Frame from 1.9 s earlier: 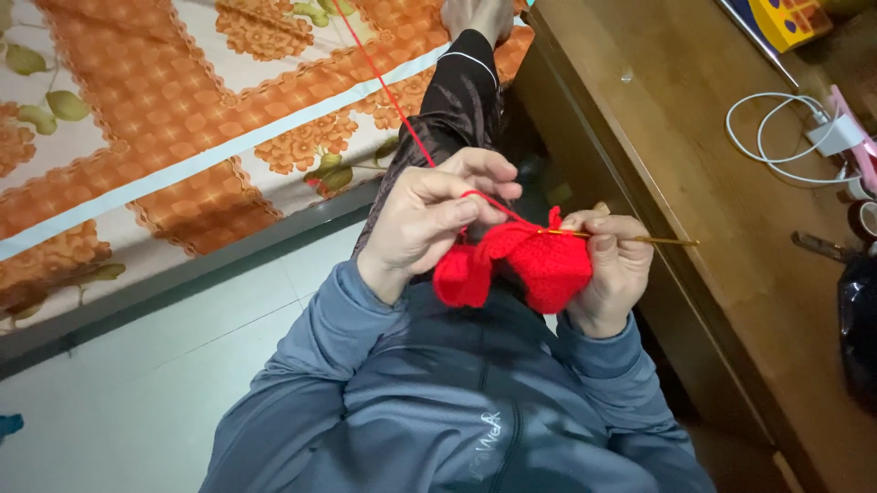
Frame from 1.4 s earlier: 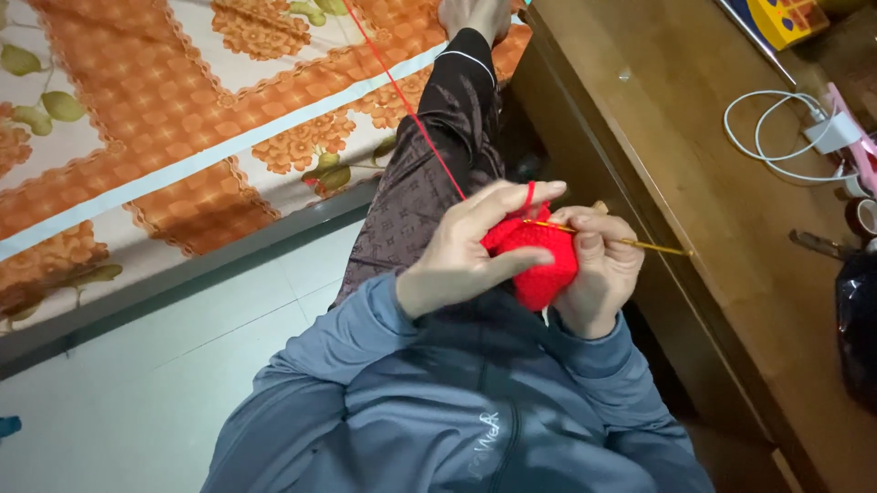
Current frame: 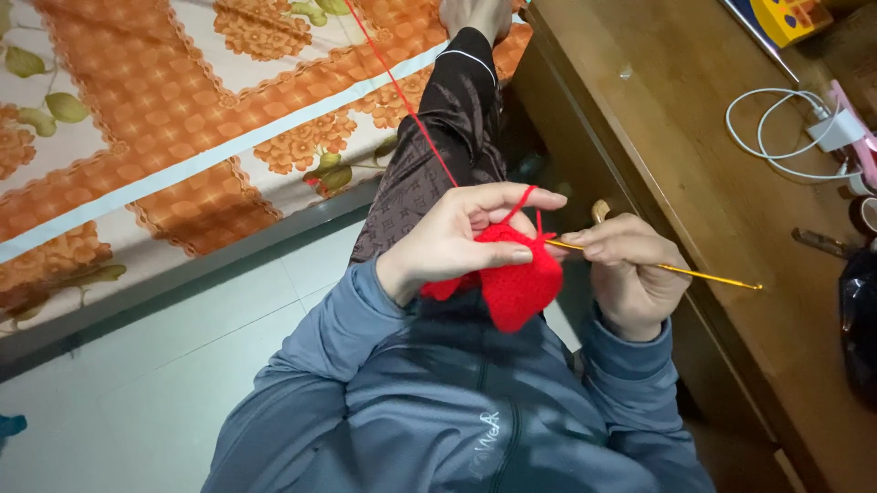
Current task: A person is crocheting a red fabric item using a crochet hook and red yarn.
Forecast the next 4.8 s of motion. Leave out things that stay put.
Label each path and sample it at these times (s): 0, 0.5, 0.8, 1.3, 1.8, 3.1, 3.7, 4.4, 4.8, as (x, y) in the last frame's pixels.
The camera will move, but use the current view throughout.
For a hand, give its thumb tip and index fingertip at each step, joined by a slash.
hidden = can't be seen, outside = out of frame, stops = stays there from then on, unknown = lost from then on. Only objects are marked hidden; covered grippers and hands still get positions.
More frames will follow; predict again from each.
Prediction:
gold crochet hook: (650, 264) (635, 243) (633, 238) (613, 256) (616, 236) (634, 265) (607, 287) (613, 289) (641, 255)
red crocheted piece: (510, 277) (514, 256) (520, 259) (516, 263) (520, 266) (521, 266) (520, 260) (520, 270) (513, 264)
red yarn strand: (418, 123) (414, 120) (412, 120) (415, 122) (411, 123) (405, 125) (410, 123) (391, 139) (383, 142)
left hand: (534, 255)/(556, 197) (543, 243)/(558, 191) (556, 248)/(557, 186) (555, 250)/(557, 188) (535, 243)/(551, 194) (528, 239)/(549, 192) (538, 231)/(545, 191) (542, 235)/(551, 186) (531, 223)/(538, 187)
right hand: (603, 261)/(588, 257) (613, 243)/(593, 248) (613, 237)/(595, 238) (567, 249)/(563, 245) (584, 233)/(576, 229) (576, 240)/(571, 240) (570, 251)/(558, 234) (575, 268)/(567, 255) (613, 246)/(587, 241)

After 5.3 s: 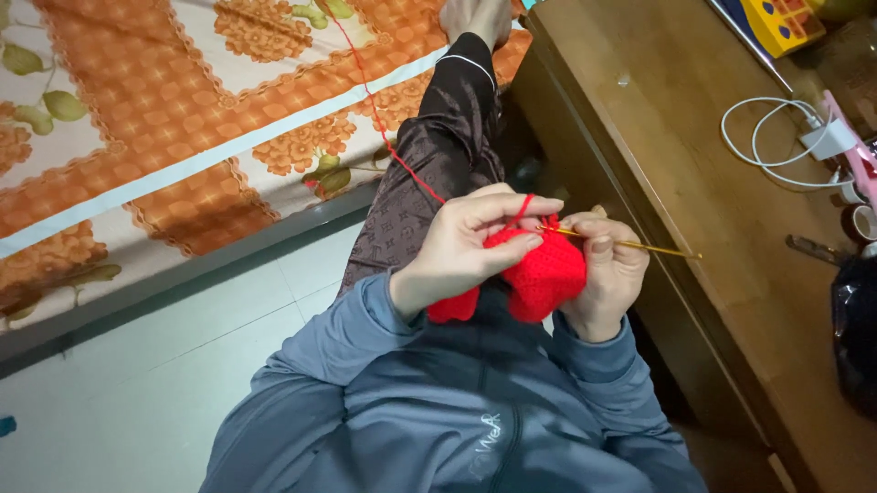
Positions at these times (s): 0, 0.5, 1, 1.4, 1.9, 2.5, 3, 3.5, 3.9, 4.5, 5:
gold crochet hook: (614, 241) (617, 251) (612, 269) (619, 232) (618, 227) (596, 240) (619, 244) (641, 260) (646, 250) (602, 240) (605, 225)
red crocheted piece: (526, 273) (531, 271) (521, 262) (522, 262) (531, 246) (520, 262) (514, 263) (511, 271) (506, 276) (500, 244) (516, 271)
red yarn strand: (389, 148) (392, 147) (389, 146) (402, 131) (402, 134) (396, 141) stops
left hand: (543, 240)/(552, 201) (541, 247)/(556, 203) (541, 239)/(555, 200) (511, 218)/(532, 203) (544, 269)/(555, 246) (549, 244)/(534, 156) (544, 242)/(537, 162) (536, 251)/(551, 169) (531, 263)/(557, 185) (548, 244)/(558, 175) (534, 247)/(545, 180)
right hand: (599, 235)/(577, 233) (593, 246)/(573, 234) (559, 241)/(561, 235) (581, 228)/(577, 221) (589, 221)/(586, 208) (565, 232)/(564, 222) (570, 237)/(572, 229) (581, 247)/(574, 247) (600, 251)/(584, 251) (569, 239)/(558, 236) (579, 223)/(569, 228)

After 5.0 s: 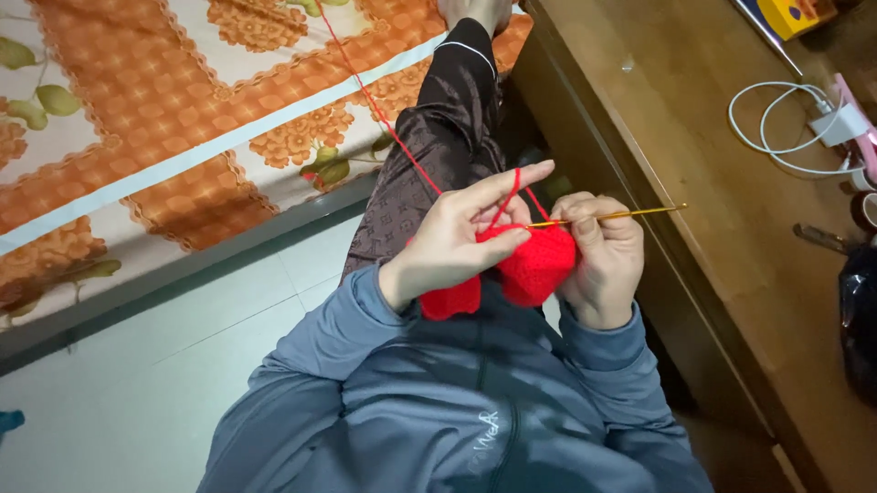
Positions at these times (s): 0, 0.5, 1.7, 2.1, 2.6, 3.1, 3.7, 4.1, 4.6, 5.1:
gold crochet hook: (607, 216) (633, 220) (626, 258) (603, 287) (618, 293) (614, 233) (585, 213) (614, 241) (641, 238) (650, 237)
left hand: (533, 240)/(545, 170) (530, 236)/(544, 173) (528, 228)/(543, 171) (536, 228)/(534, 161) (526, 220)/(528, 161) (539, 225)/(542, 176) (534, 222)/(533, 176) (541, 227)/(543, 165) (533, 235)/(550, 187) (532, 237)/(556, 199)
right hand: (581, 214)/(570, 220) (593, 223)/(590, 217) (565, 232)/(564, 228) (554, 235)/(551, 238) (576, 265)/(565, 265) (585, 227)/(576, 218) (587, 213)/(562, 206) (573, 232)/(562, 220) (594, 231)/(579, 228) (608, 234)/(587, 238)

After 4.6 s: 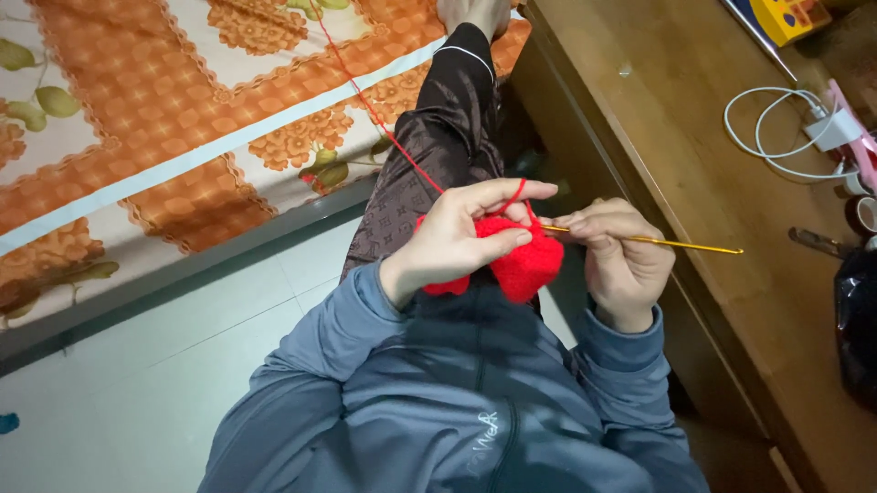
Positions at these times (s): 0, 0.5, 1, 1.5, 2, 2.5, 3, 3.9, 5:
gold crochet hook: (639, 240) (647, 238) (621, 230) (618, 254) (610, 273) (624, 251) (625, 254) (612, 249) (605, 230)
left hand: (532, 237)/(549, 189) (530, 238)/(554, 201) (534, 223)/(545, 183) (529, 232)/(547, 213) (525, 231)/(544, 210) (530, 222)/(537, 174) (531, 224)/(537, 176) (519, 222)/(525, 190) (501, 210)/(523, 184)
right hand: (592, 233)/(577, 230) (605, 236)/(585, 240) (577, 223)/(563, 220) (540, 232)/(553, 224) (539, 235)/(547, 220) (540, 237)/(557, 231) (557, 228)/(564, 223) (527, 237)/(542, 215) (556, 229)/(558, 227)

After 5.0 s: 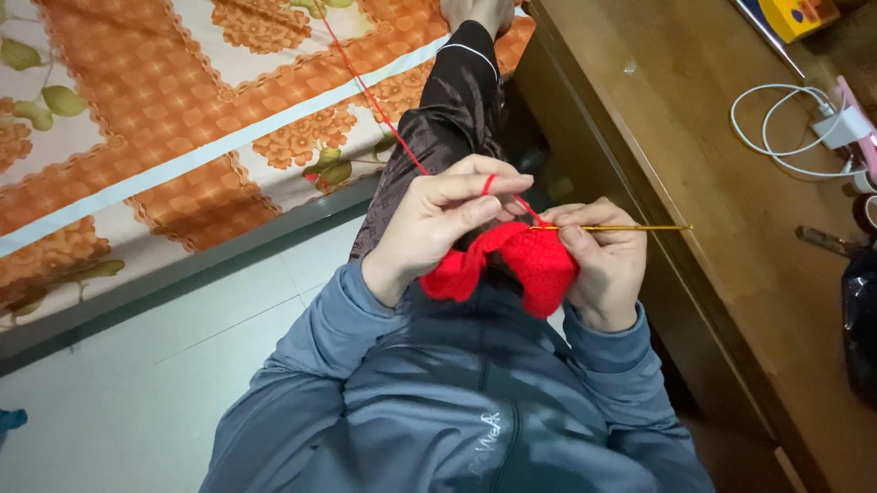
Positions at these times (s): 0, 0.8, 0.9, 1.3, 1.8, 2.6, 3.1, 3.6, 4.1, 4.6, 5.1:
gold crochet hook: (610, 229) (611, 237) (607, 231) (609, 226) (602, 211) (585, 240) (585, 250) (591, 269) (580, 229) (588, 230) (606, 238)
red crocheted piece: (515, 260) (518, 260) (517, 262) (521, 265) (513, 246) (493, 246) (502, 253) (501, 273) (490, 262) (490, 263) (497, 266)
red yarn strand: (393, 130) (393, 132) (392, 131) (393, 131) (390, 128) (362, 139) (316, 144) (380, 115) (405, 107) (383, 150) (364, 142)
left hand: (504, 208)/(527, 182) (529, 228)/(535, 162) (532, 232)/(538, 164) (528, 234)/(533, 157) (520, 217)/(524, 141) (502, 215)/(499, 149) (504, 224)/(506, 158) (517, 242)/(523, 179) (494, 234)/(503, 163) (496, 235)/(513, 171) (500, 239)/(514, 173)
right hand: (560, 227)/(562, 225) (577, 236)/(559, 225) (574, 234)/(564, 222) (584, 222)/(584, 224) (570, 205)/(576, 211) (536, 218)/(567, 228) (528, 241)/(555, 224) (541, 257)/(549, 250) (541, 230)/(550, 228) (547, 231)/(551, 228) (564, 237)/(568, 233)

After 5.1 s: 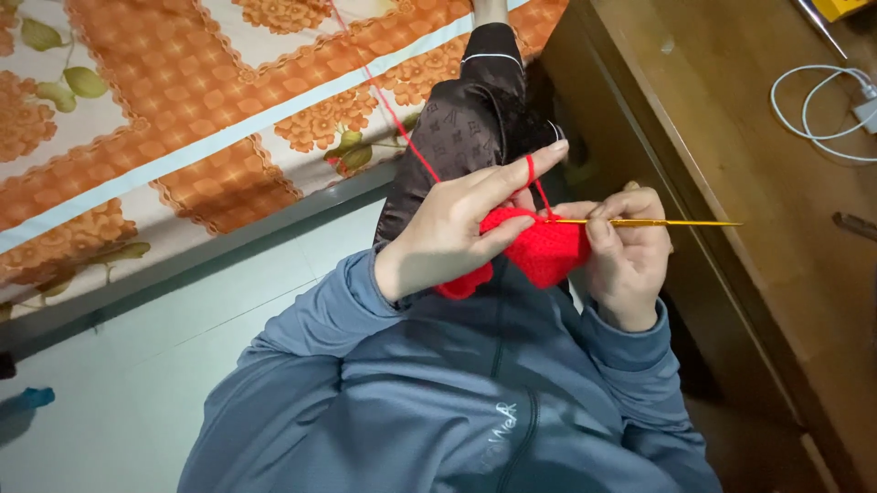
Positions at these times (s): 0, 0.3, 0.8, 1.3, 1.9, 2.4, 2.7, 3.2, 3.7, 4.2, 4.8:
gold crochet hook: (640, 222) (648, 234) (640, 257) (638, 220) (645, 222) (631, 243) (618, 261) (626, 275) (647, 235) (615, 207) (645, 243)
red crocheted piece: (528, 249) (527, 248) (532, 249) (536, 250) (526, 242) (515, 230) (521, 231) (525, 252) (536, 241) (538, 252) (529, 238)
red yarn strand: (397, 120) (403, 120) (414, 114) (411, 114) (394, 99) (381, 72) (395, 83) (405, 86) stops
left hand: (533, 221)/(553, 153) (534, 215)/(556, 154) (545, 210)/(572, 169) (544, 216)/(564, 152) (534, 204)/(555, 138) (526, 195)/(548, 140) (547, 197)/(563, 136) (553, 208)/(563, 143) (554, 203)/(570, 159) (553, 215)/(562, 192) (557, 216)/(566, 152)
right hand: (596, 221)/(599, 217) (590, 226)/(600, 222) (568, 228)/(578, 227) (599, 220)/(602, 221) (594, 219)/(602, 215) (564, 213)/(576, 215) (566, 214)/(573, 215) (573, 231)/(576, 238) (601, 222)/(604, 222) (609, 205)/(597, 201) (581, 223)/(585, 217)

